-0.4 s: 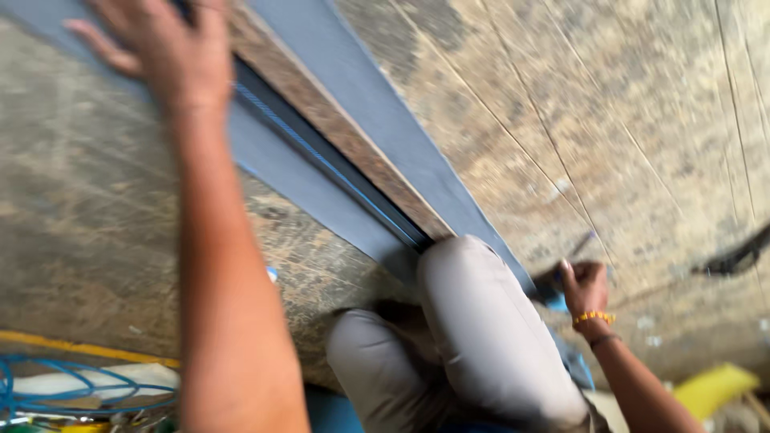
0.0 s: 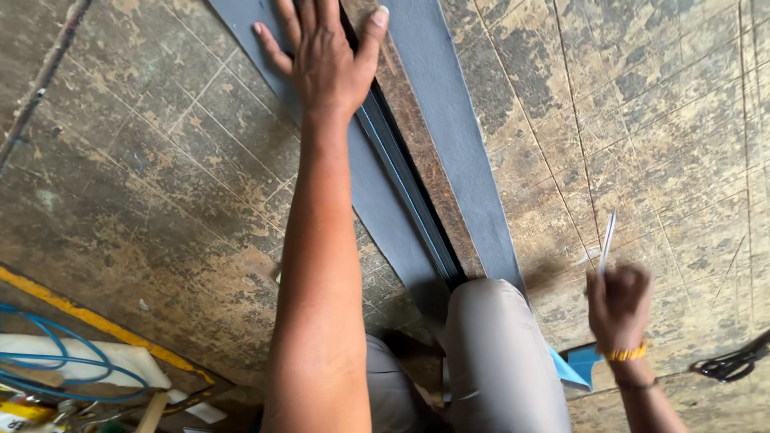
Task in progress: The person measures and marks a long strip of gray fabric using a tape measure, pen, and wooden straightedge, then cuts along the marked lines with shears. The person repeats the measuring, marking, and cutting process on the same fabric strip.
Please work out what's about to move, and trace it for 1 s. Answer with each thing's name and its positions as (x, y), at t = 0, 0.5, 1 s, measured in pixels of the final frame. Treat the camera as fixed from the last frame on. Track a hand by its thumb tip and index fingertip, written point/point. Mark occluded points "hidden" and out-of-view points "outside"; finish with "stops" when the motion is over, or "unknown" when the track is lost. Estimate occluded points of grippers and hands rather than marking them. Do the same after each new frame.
pen with blue cap: (606, 247) outside hidden
right hand: (589, 272)/(604, 273) outside unknown

